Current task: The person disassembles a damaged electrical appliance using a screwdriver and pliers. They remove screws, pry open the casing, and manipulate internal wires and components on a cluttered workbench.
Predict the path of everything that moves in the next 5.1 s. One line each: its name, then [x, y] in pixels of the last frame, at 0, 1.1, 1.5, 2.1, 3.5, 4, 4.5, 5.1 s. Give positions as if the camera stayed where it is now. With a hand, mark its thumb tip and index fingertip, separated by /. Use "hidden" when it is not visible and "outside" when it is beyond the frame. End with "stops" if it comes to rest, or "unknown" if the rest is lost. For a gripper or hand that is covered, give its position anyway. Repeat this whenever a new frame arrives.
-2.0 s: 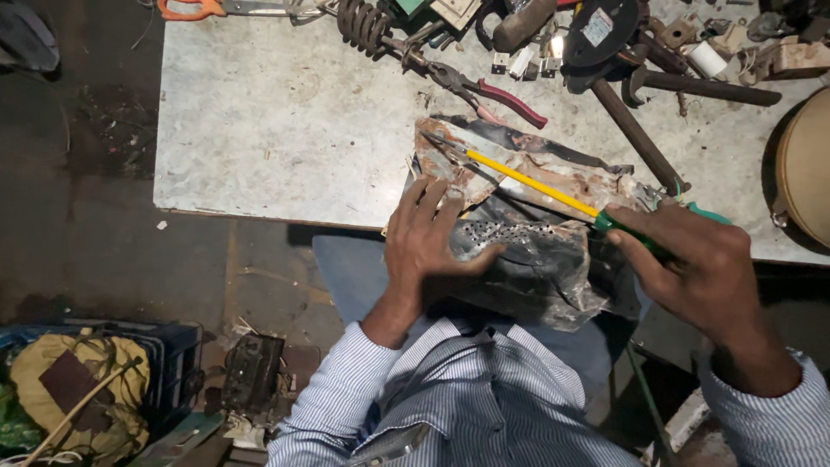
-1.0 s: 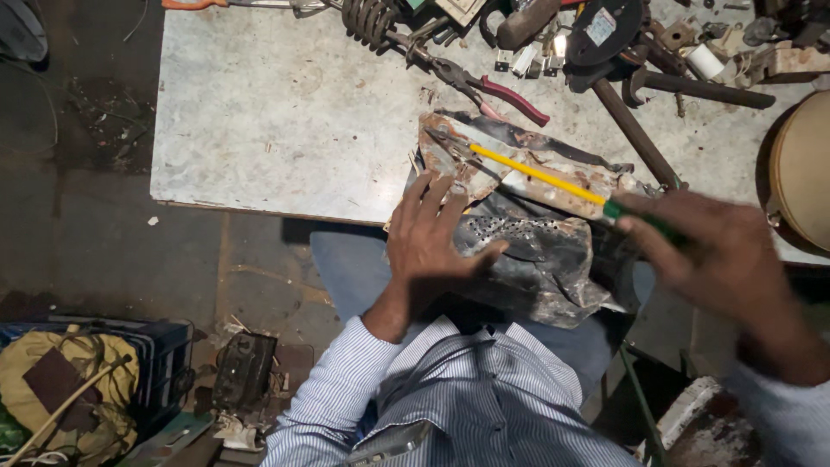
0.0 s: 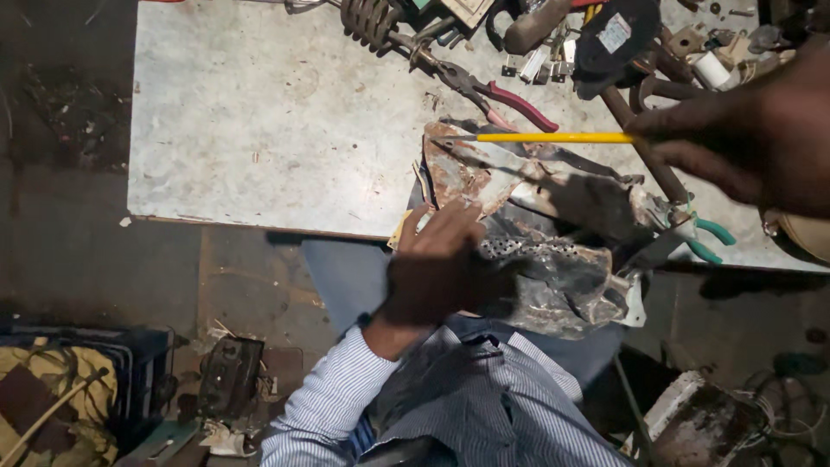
yellow screwdriver with green handle: [590, 137] [562, 139] [572, 132] [559, 130] [587, 99] [575, 97] [570, 99] [576, 88]
rusty crumpled metal appliance: [529, 231] [508, 235] [465, 204] [496, 244] [528, 211] [526, 209] [526, 213] [533, 214]
left hand: [506, 267]/[478, 236] [461, 252]/[464, 204] [395, 124]/[386, 114] [415, 153]/[423, 135] [445, 133]/[438, 97] [443, 133]/[434, 106] [445, 139]/[441, 117] [446, 134]/[437, 109]
right hand: [659, 158]/[636, 127] [600, 134]/[620, 132] [616, 132]/[620, 116] [603, 143]/[619, 115] [632, 120]/[665, 117] [632, 109]/[651, 102] [665, 94]/[677, 78] [668, 87]/[656, 48]

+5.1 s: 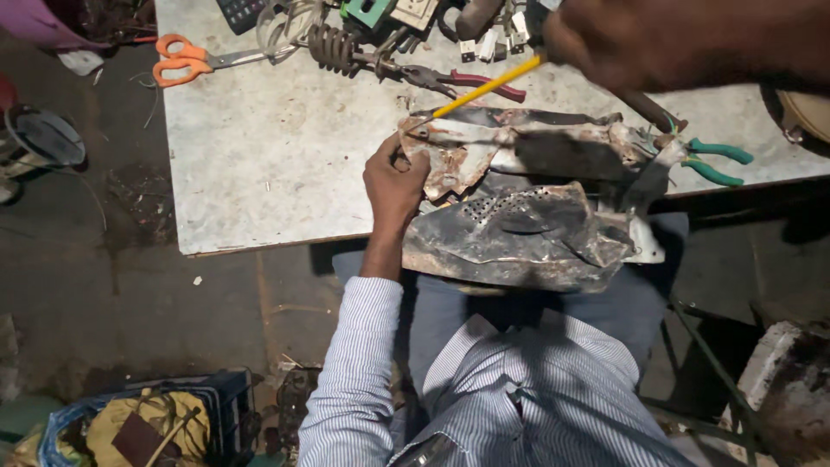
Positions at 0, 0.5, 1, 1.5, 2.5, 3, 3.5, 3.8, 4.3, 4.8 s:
yellow screwdriver with green handle: [508, 77] [522, 72] [516, 91] [513, 70] [504, 53] [504, 58] [497, 68] [488, 61] [477, 94] [536, 110]
rusty crumpled metal appliance: [525, 197] [521, 195] [519, 203] [517, 196] [519, 192] [519, 191] [518, 193] [519, 198] [525, 212] [537, 217]
left hand: [422, 152]/[409, 133] [422, 149]/[405, 131] [421, 150]/[406, 132] [422, 150]/[407, 128] [423, 148]/[409, 126] [421, 148]/[406, 128] [415, 149]/[402, 131] [413, 148]/[402, 129] [417, 154]/[388, 134] [413, 146]/[413, 138]
right hand: [589, 47]/[562, 20] [578, 68]/[606, 51] [566, 80]/[599, 68] [596, 59]/[575, 21] [575, 37]/[588, 12] [582, 41]/[605, 23] [576, 43]/[584, 17] [541, 19]/[504, 9] [538, 59]/[511, 27] [587, 91]/[599, 85]

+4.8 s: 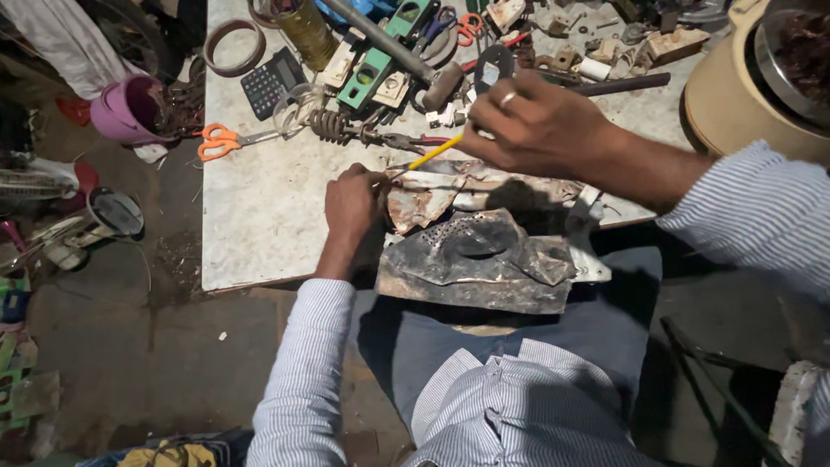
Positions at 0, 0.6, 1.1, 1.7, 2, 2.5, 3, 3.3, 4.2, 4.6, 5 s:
yellow screwdriver with green handle: [447, 145] [563, 188] [631, 207] [687, 238] [687, 237] [678, 217] [700, 225] [660, 274] [688, 218] [638, 173] [645, 162]
teal-handled needle-nose pliers: [608, 179] [608, 179] [608, 179] [608, 179] [608, 179] [608, 179] [608, 179] [608, 179] [608, 179] [608, 179] [657, 196]
rusty crumpled metal appliance: [482, 235] [468, 239] [468, 239] [468, 239] [467, 234] [458, 238] [455, 236] [459, 231] [471, 238] [473, 243] [471, 245]
left hand: [386, 189]/[385, 182] [348, 178]/[341, 177] [370, 216]/[353, 195] [466, 255]/[444, 217] [484, 233]/[466, 190] [489, 234]/[463, 238] [486, 233]/[461, 238] [486, 230]/[465, 232] [472, 233]/[454, 241] [515, 271]/[501, 249] [527, 277]/[503, 258]
right hand: [483, 127]/[491, 122] [631, 215]/[640, 192] [680, 257]/[702, 226] [758, 271]/[764, 239] [749, 271]/[765, 242] [783, 260]/[746, 211] [775, 256]/[767, 222] [710, 307]/[706, 284] [728, 270]/[742, 256] [692, 205]/[703, 187] [644, 221]/[660, 193]

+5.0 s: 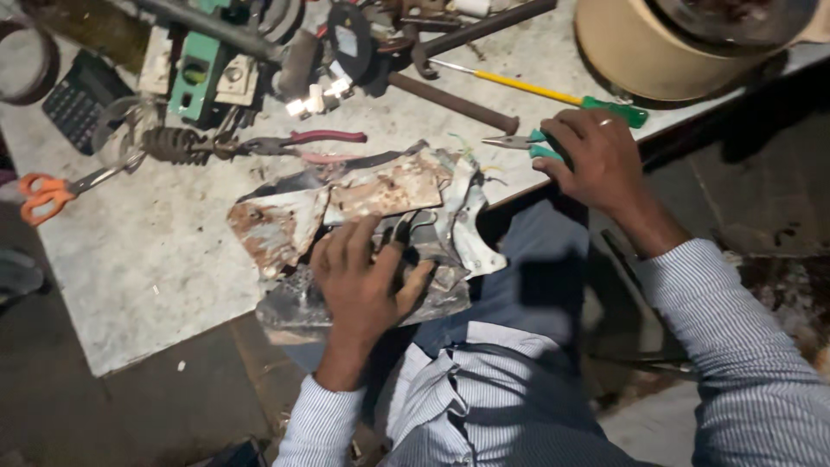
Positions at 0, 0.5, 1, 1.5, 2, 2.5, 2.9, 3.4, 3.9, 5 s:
teal-handled needle-nose pliers: [536, 144] [586, 161] [526, 243] [512, 230] [495, 239] [512, 195] [555, 114] [545, 114] stops
rusty crumpled metal appliance: [363, 239] [365, 234] [365, 235] [356, 237] [346, 236] [346, 237] [355, 238] [360, 232] [356, 234] [350, 234]
left hand: [427, 261]/[396, 249] [428, 261]/[398, 248] [428, 262]/[397, 253] [423, 254]/[394, 244] [425, 249]/[394, 239] [423, 250]/[394, 241] [423, 250]/[394, 240] [427, 250]/[396, 244] [425, 250]/[394, 243] [414, 250]/[387, 247]
right hand: [542, 161]/[550, 128] [579, 181]/[582, 165] [542, 255]/[532, 228] [533, 251]/[521, 208] [506, 263]/[500, 222] [548, 218]/[509, 180] [547, 137]/[564, 91] [460, 220]/[473, 212] [456, 215]/[464, 210] [449, 215]/[459, 213]

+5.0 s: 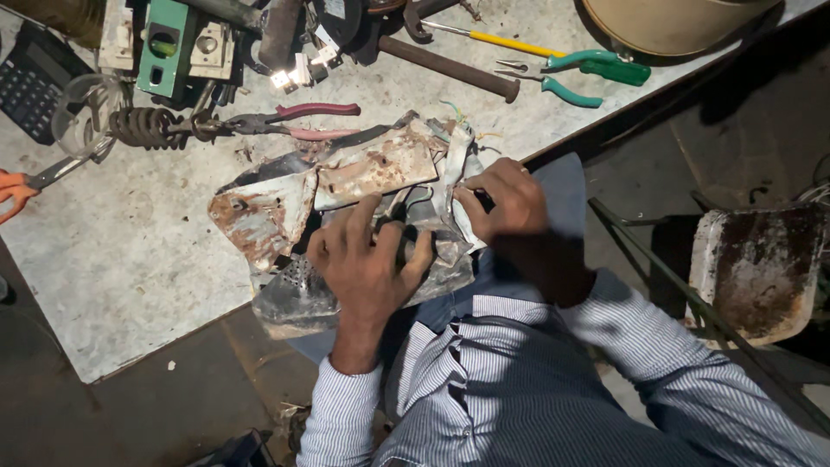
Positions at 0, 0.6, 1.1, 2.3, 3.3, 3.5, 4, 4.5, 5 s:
left hand: [425, 229]/[397, 228] [425, 231]/[396, 227] [455, 185]/[430, 139] [444, 162]/[409, 131] stops

